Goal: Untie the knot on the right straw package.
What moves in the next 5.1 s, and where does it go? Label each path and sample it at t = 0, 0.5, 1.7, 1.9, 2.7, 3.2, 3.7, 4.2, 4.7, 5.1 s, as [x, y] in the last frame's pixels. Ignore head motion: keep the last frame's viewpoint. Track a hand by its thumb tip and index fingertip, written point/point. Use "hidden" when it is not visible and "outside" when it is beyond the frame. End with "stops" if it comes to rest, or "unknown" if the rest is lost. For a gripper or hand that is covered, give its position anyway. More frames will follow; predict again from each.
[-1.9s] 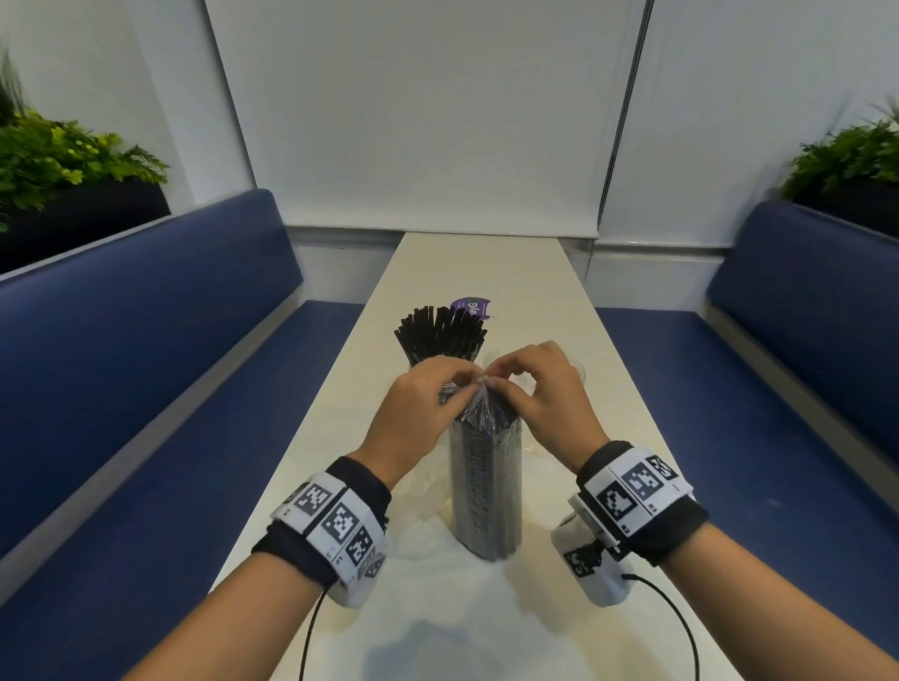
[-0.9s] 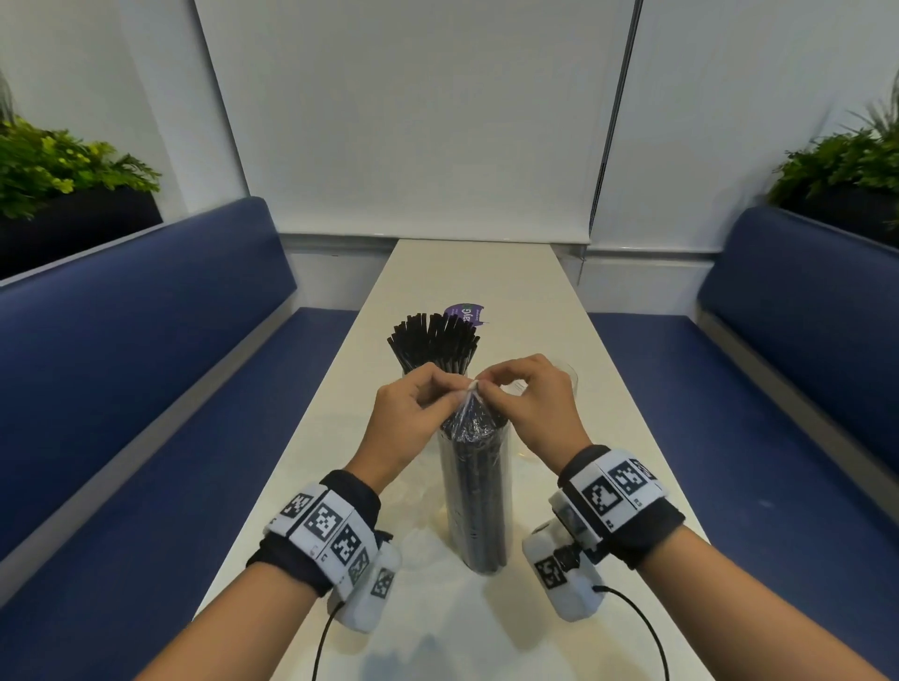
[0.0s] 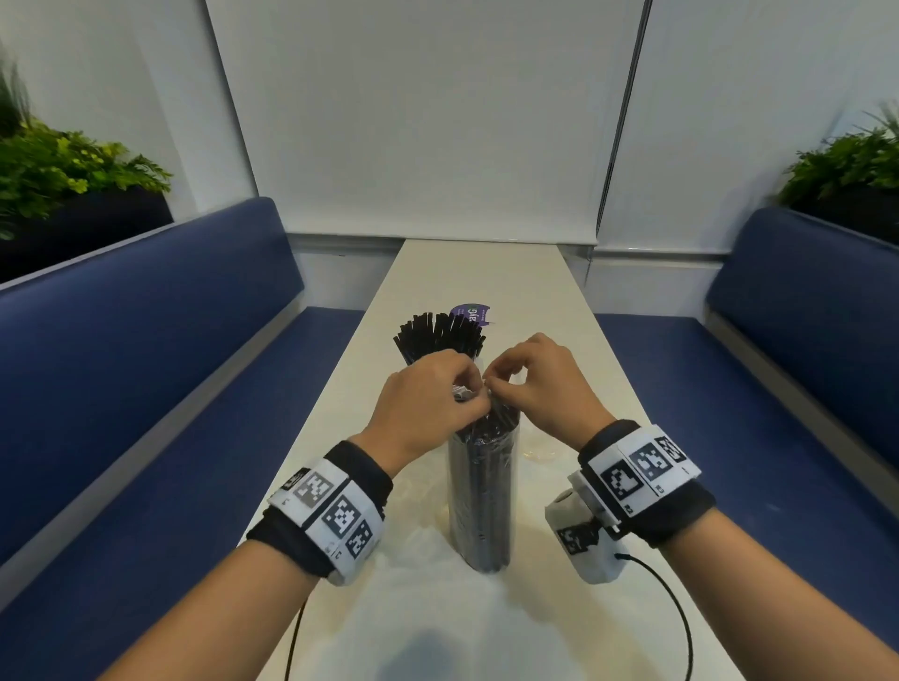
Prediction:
bundle of thick black straws: [483, 483] [496, 485] [493, 479] [493, 479] [496, 483] [502, 482] [483, 476] [500, 473] stops
clear plastic straw wrapper: [483, 476] [496, 478] [493, 472] [493, 472] [496, 474] [502, 473] [484, 454] [500, 444] [503, 459] [503, 465]
left hand: [489, 388]/[478, 386] [492, 392]/[486, 393] [499, 382]/[492, 385] [497, 385]/[493, 387] [505, 403]/[487, 403] [493, 405]/[481, 388] [501, 319]/[522, 311] [530, 462]/[482, 384] [522, 443]/[463, 356] [532, 488]/[493, 413]
right hand: [491, 376]/[483, 378] [503, 377]/[497, 380] [504, 373]/[499, 374] [506, 373]/[500, 374] [512, 370]/[503, 370] [530, 376]/[518, 375] [474, 455]/[485, 385] [483, 463]/[507, 392] [501, 477]/[523, 383] [490, 504]/[510, 428]

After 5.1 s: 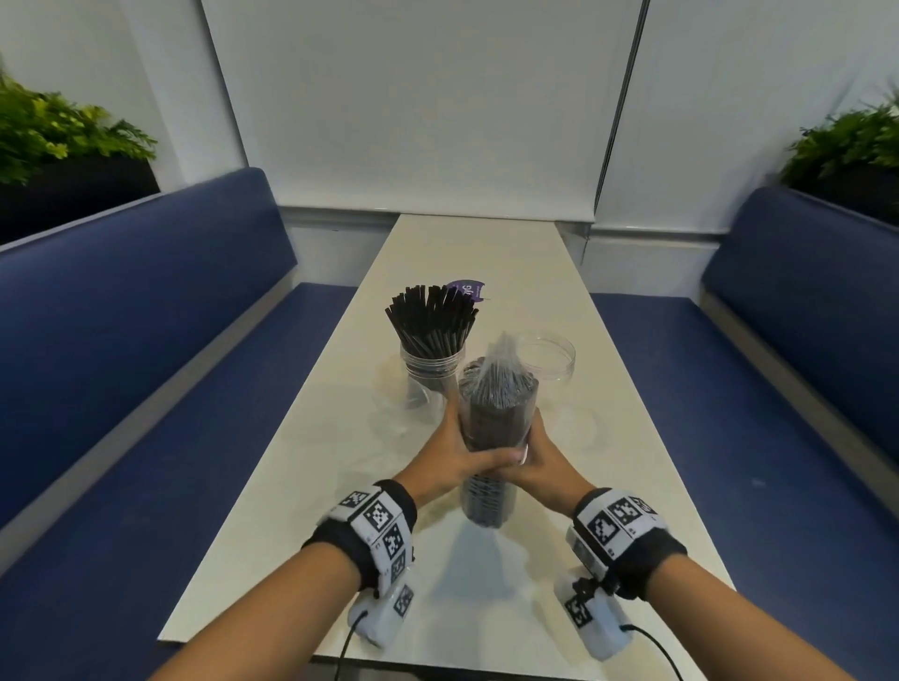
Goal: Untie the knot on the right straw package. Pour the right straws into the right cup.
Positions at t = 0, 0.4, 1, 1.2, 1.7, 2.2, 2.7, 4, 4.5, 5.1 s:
bundle of thick black straws: [493, 442] [492, 441] [494, 441] [496, 437] [547, 355] [560, 264] [554, 299] [544, 364] [549, 349] [545, 344]
clear plastic straw wrapper: [493, 435] [493, 441] [493, 463] [493, 471] [545, 368] [560, 251] [555, 284] [546, 344] [552, 329] [548, 317]
left hand: [521, 457]/[484, 385] [521, 444]/[485, 373] [522, 457]/[490, 391] [524, 454]/[497, 394] [519, 402]/[541, 314] [596, 288]/[536, 225] [571, 310]/[532, 260] [538, 282]/[543, 281] [546, 305]/[525, 260] [552, 263]/[540, 273]
right hand: [479, 473]/[501, 400] [484, 455]/[501, 390] [480, 471]/[501, 399] [487, 487]/[505, 409] [559, 320]/[577, 323] [600, 235]/[568, 290] [588, 276]/[566, 317] [557, 312]/[557, 301] [577, 265]/[579, 260] [545, 290]/[569, 248]

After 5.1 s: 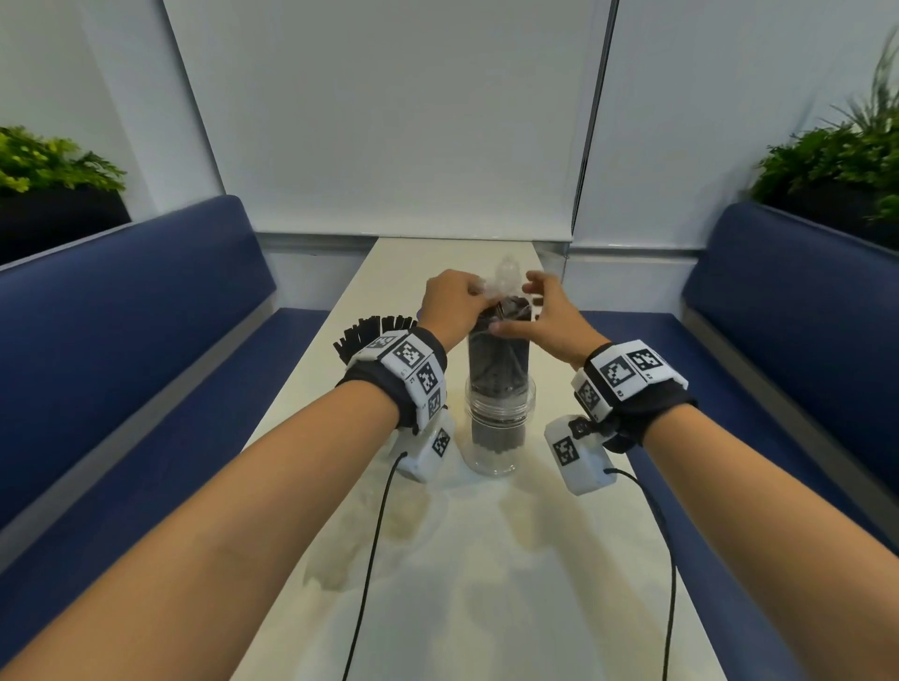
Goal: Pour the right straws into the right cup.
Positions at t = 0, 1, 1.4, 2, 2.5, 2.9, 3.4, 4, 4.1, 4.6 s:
bundle of thick black straws: [499, 376] [502, 388] [499, 399] [499, 399] [499, 399] [499, 396] [502, 386] [493, 403] stops
clear plastic straw wrapper: [500, 348] [507, 344] [511, 328] [504, 322] [504, 302] [503, 322] [517, 307] [535, 242] [528, 229] [376, 388]
left hand: [502, 293]/[492, 303] [498, 282]/[501, 289] [491, 256]/[504, 265] [502, 276]/[482, 281] [495, 320]/[487, 317] [495, 313]/[469, 261] [487, 297]/[465, 252] [490, 317]/[487, 316] [475, 288]/[472, 286] [367, 372]/[369, 337]
right hand: [494, 321]/[521, 276] [503, 319]/[534, 278] [497, 312]/[538, 275] [524, 296]/[520, 291] [524, 281]/[545, 254] [501, 324]/[505, 288] [528, 279]/[530, 278] [578, 194]/[589, 169] [584, 210]/[578, 169] [379, 386]/[378, 357]

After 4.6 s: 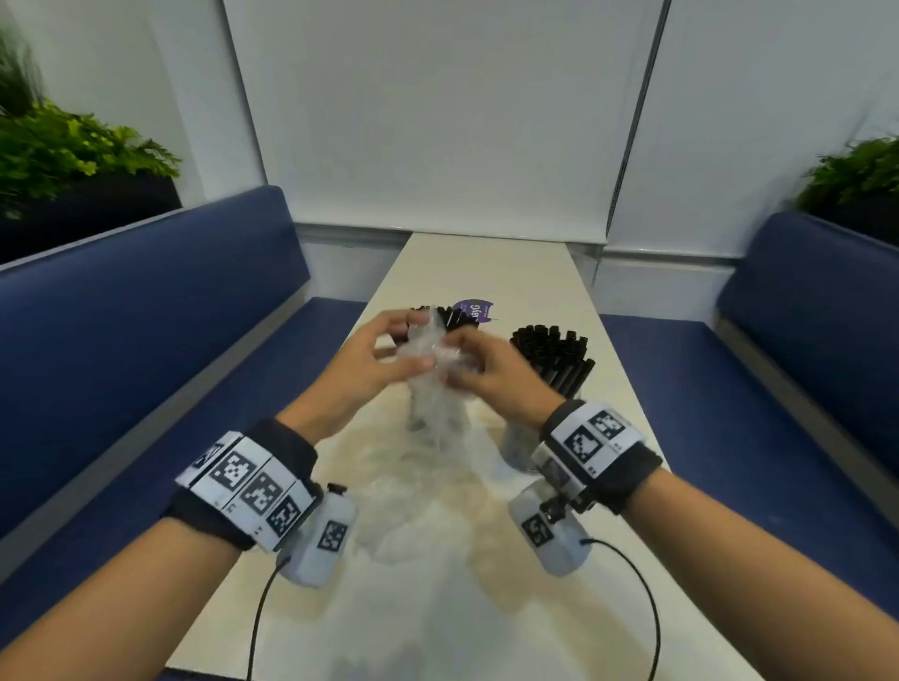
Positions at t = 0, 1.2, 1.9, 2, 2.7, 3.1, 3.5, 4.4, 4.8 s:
bundle of thick black straws: [542, 386] [546, 390] [556, 360] [557, 364] [548, 379] [541, 397] stops
clear plastic straw wrapper: [437, 372] [338, 423] [338, 423] [338, 423] [338, 423] [338, 423] [338, 423] [338, 423] [330, 420]
clear plastic straw wrapper: [405, 498] [405, 498] [405, 498] [405, 498] [405, 498] [405, 498] [405, 498] [405, 498] [421, 485]
left hand: [437, 354]/[438, 322] [540, 419]/[486, 342] [589, 359]/[545, 306] [585, 357]/[538, 285] [360, 398]/[360, 373] [392, 411]/[375, 369] [543, 427]/[502, 347] [448, 404]/[449, 376] [383, 477]/[365, 416]
right hand: [444, 369]/[442, 342] [530, 383]/[605, 327] [536, 333]/[577, 297] [540, 318]/[604, 273] [494, 404]/[507, 370] [512, 344]/[515, 323] [538, 381]/[611, 324] [545, 393]/[585, 348] [427, 504]/[422, 426]

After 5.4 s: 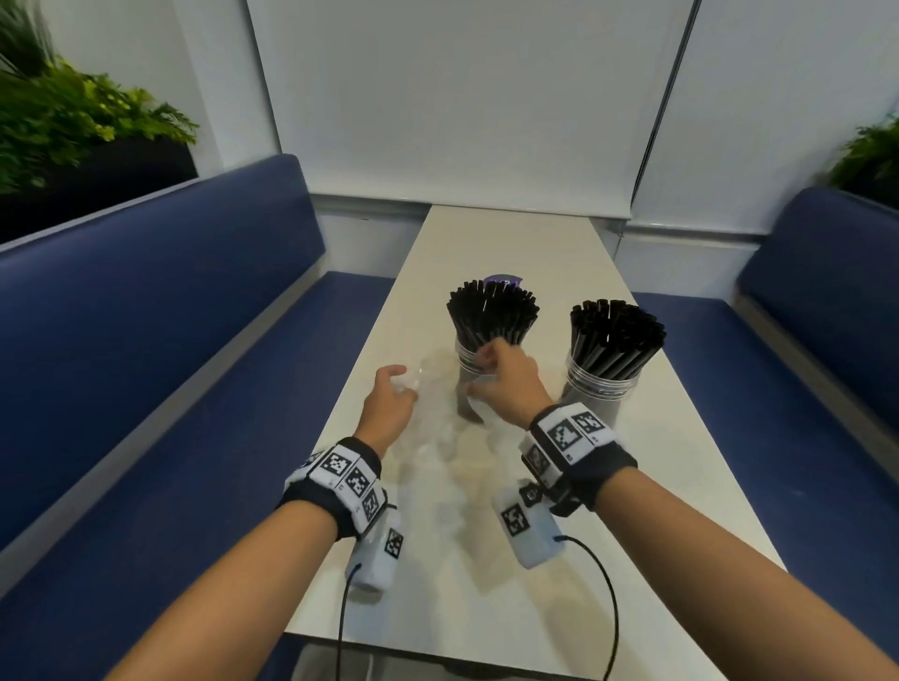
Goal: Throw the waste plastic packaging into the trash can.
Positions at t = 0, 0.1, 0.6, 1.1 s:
clear plastic straw wrapper: [412, 410] [406, 400] [389, 391] [361, 394]
clear plastic straw wrapper: [471, 428] [463, 428] [428, 379] [378, 407]
left hand: [413, 387]/[408, 366] [401, 395]/[398, 364] [406, 369]/[440, 371] [377, 373]/[362, 363]
right hand: [470, 382]/[478, 356] [480, 452]/[483, 404] [427, 382]/[441, 350] [366, 417]/[371, 369]

